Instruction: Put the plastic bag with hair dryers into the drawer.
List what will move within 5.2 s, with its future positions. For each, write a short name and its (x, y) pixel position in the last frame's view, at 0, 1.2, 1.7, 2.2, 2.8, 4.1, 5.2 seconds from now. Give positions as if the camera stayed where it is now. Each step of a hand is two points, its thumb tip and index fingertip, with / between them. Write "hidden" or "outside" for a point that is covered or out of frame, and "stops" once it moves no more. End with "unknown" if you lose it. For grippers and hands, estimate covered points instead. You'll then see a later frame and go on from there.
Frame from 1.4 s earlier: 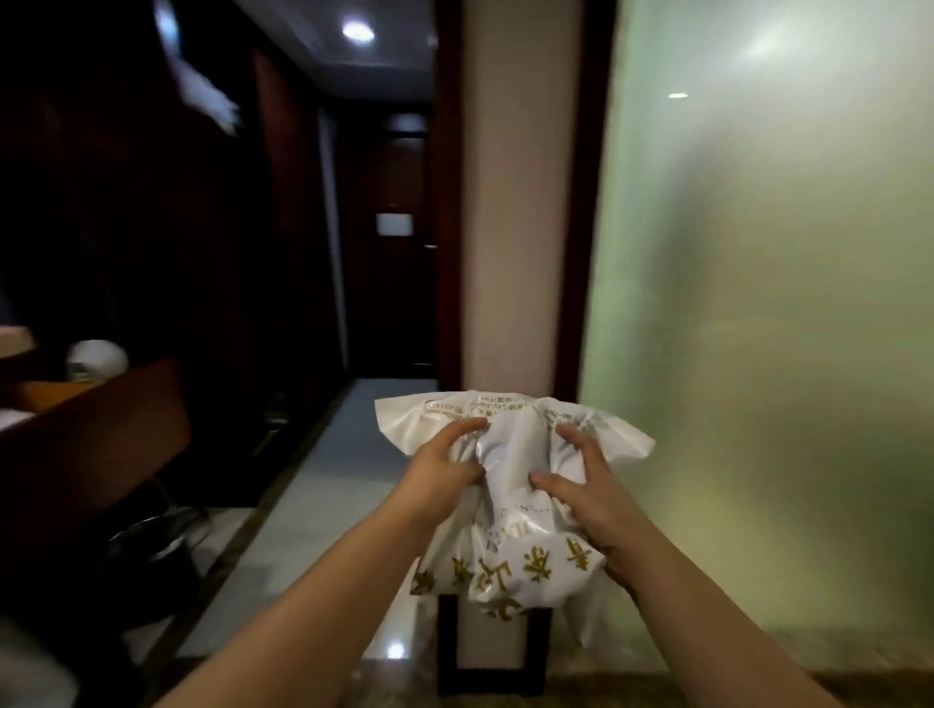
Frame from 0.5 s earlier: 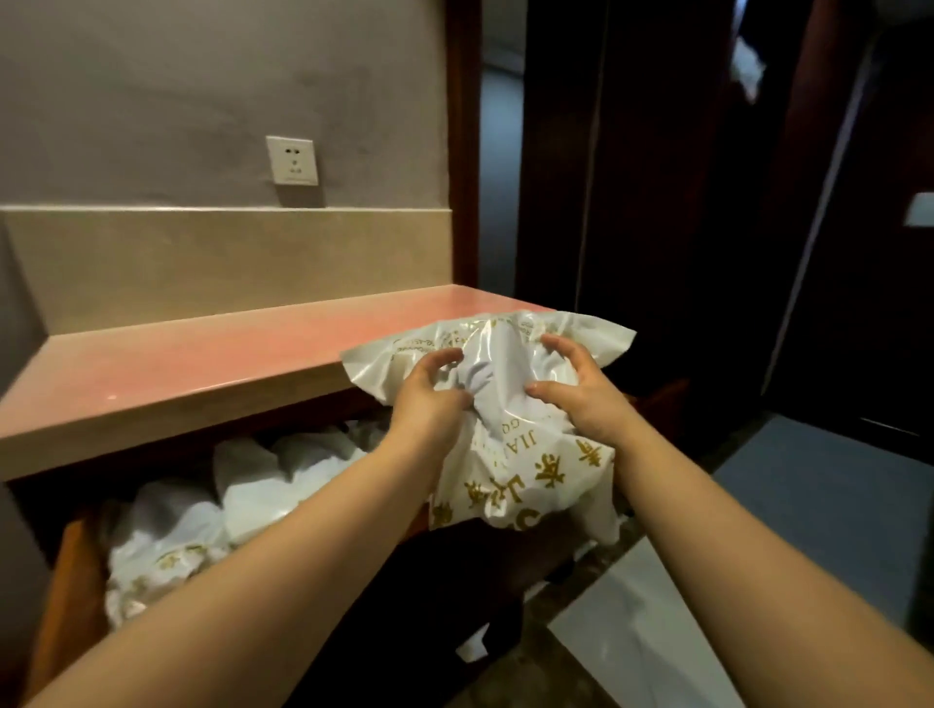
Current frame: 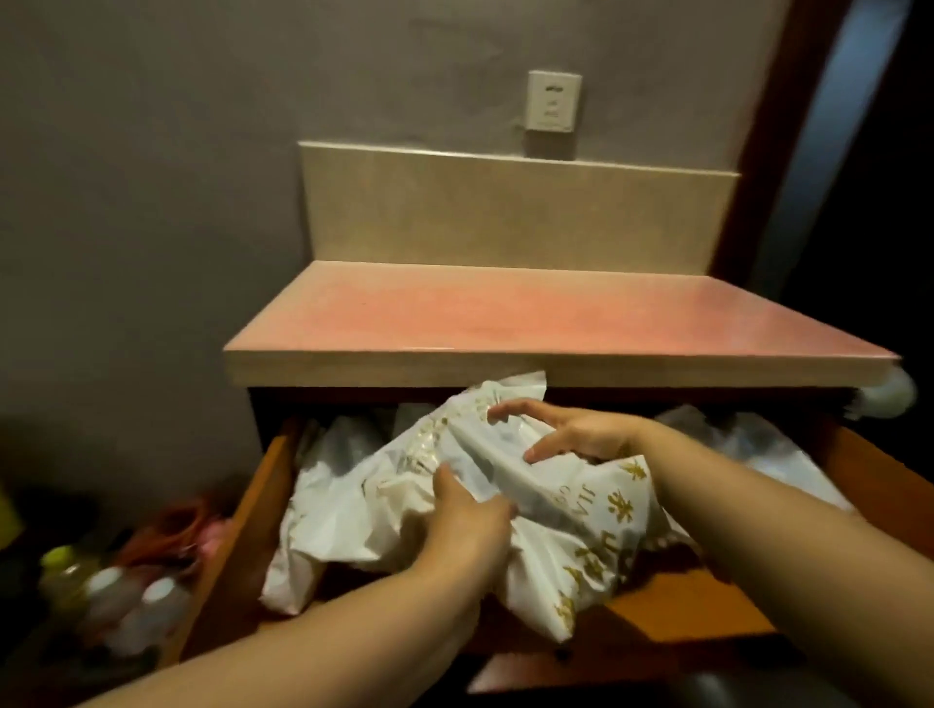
white plastic bag with gold print: (518, 489) (383, 617) (357, 586) stops
left hand: (509, 494)/(447, 448) (353, 666)/(364, 532) (521, 535)/(512, 497) unknown
right hand: (511, 458)/(485, 414) (417, 693)/(382, 563) (506, 508)/(497, 436) unknown

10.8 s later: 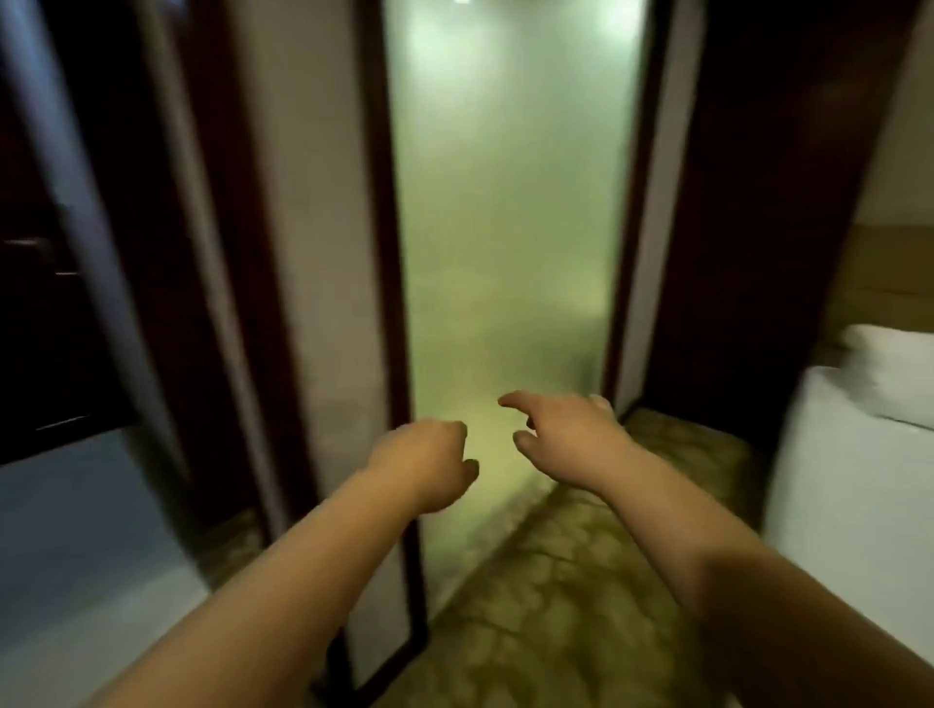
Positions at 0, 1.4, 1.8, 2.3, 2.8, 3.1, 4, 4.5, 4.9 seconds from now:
left hand: (475, 456)/(459, 436) outside outside outside outside outside outside outside outside
right hand: (509, 424)/(488, 389) outside outside outside outside outside outside outside outside

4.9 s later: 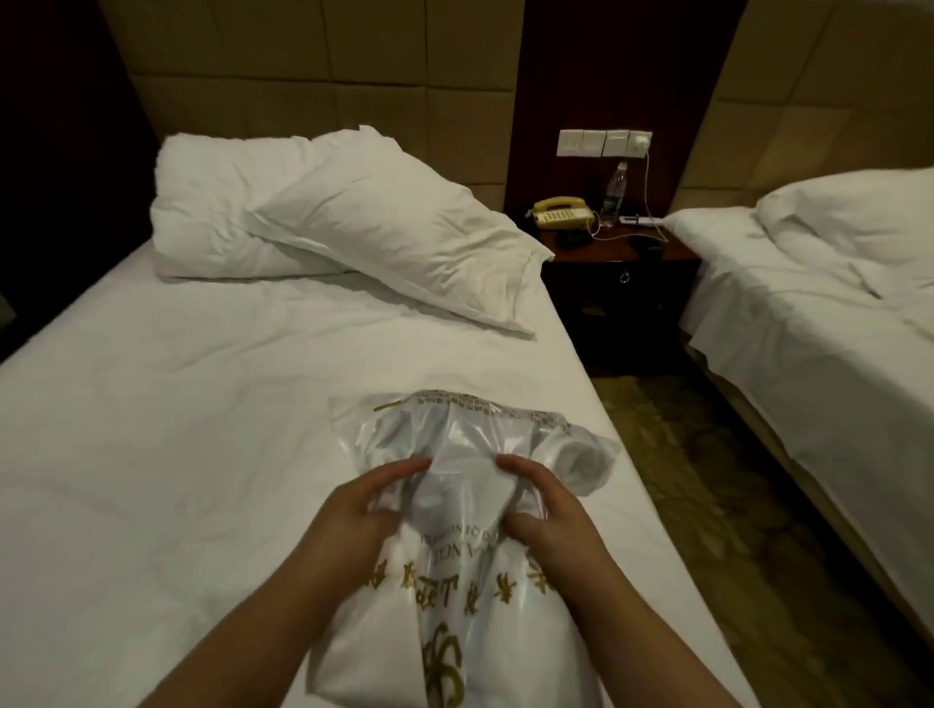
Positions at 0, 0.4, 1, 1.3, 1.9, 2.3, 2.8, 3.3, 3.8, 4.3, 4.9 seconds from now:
white plastic bag with gold print: (460, 540) outside hidden hidden hidden hidden hidden hidden hidden hidden hidden
left hand: (389, 518)/(434, 463) outside unknown
right hand: (502, 515)/(493, 460) outside unknown

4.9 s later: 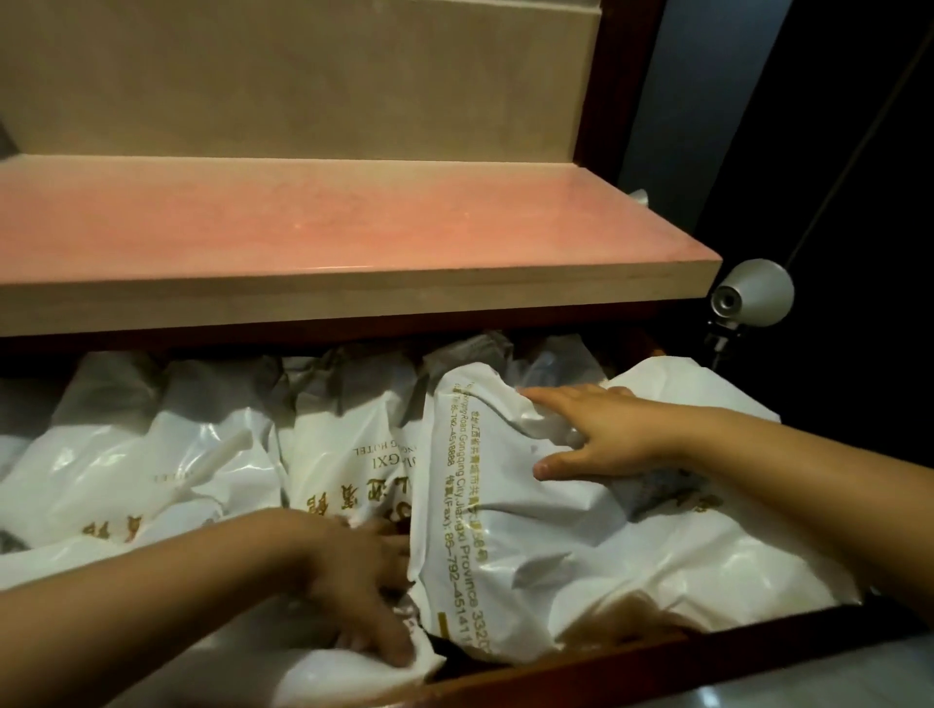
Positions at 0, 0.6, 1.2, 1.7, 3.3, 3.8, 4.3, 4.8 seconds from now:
white plastic bag with gold print: (270, 635) (144, 619) (193, 613) (185, 624) (291, 607) stops
white plastic bag with gold print: (613, 518) (577, 536) (527, 537) (503, 486) (525, 542) (523, 554) (476, 551) (476, 551)
left hand: (404, 657)/(446, 593) (313, 620)/(338, 600) outside/(140, 501) (144, 673)/(162, 493) (501, 529)/(513, 459) (503, 538)/(516, 457) (199, 524)/(231, 439) (114, 627)/(140, 517)
right hand: (528, 468)/(511, 384) (485, 485)/(458, 423) (464, 475)/(450, 413) (218, 706)/(205, 531) (652, 605)/(665, 613) (586, 518)/(555, 415) (464, 482)/(435, 389) (313, 614)/(301, 533)

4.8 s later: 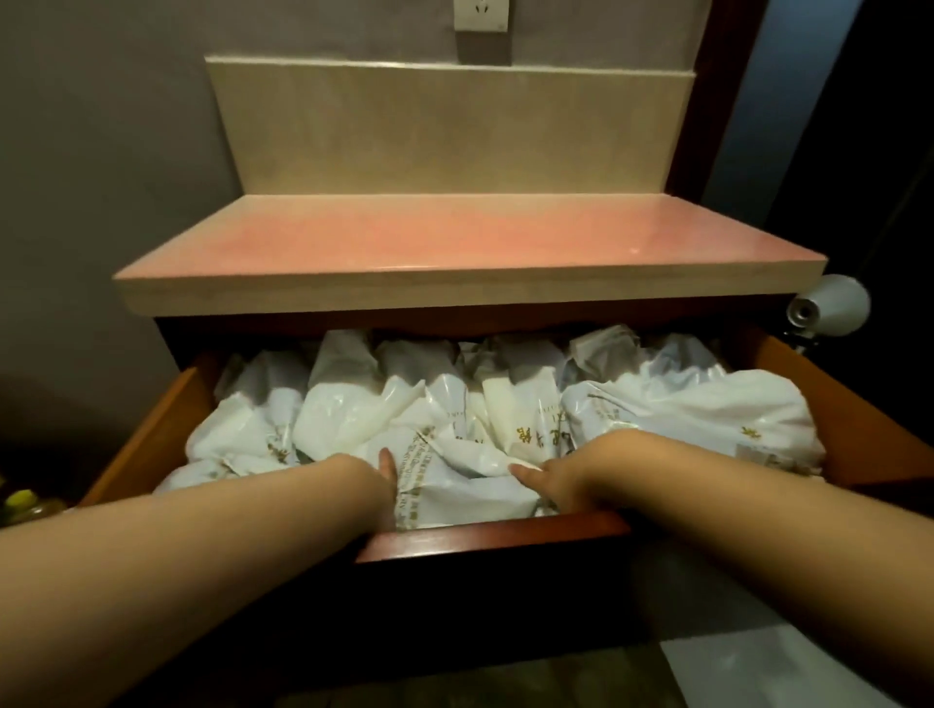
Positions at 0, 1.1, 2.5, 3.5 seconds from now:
dark wooden drawer: (489, 540) (446, 546) (474, 357) (500, 348)
left hand: (403, 512)/(397, 444) (380, 531)/(357, 521) (417, 362)/(397, 342) (442, 296)/(426, 311)
right hand: (544, 510)/(511, 462) (529, 502)/(546, 494) (521, 341)/(529, 319) (542, 301)/(544, 310)

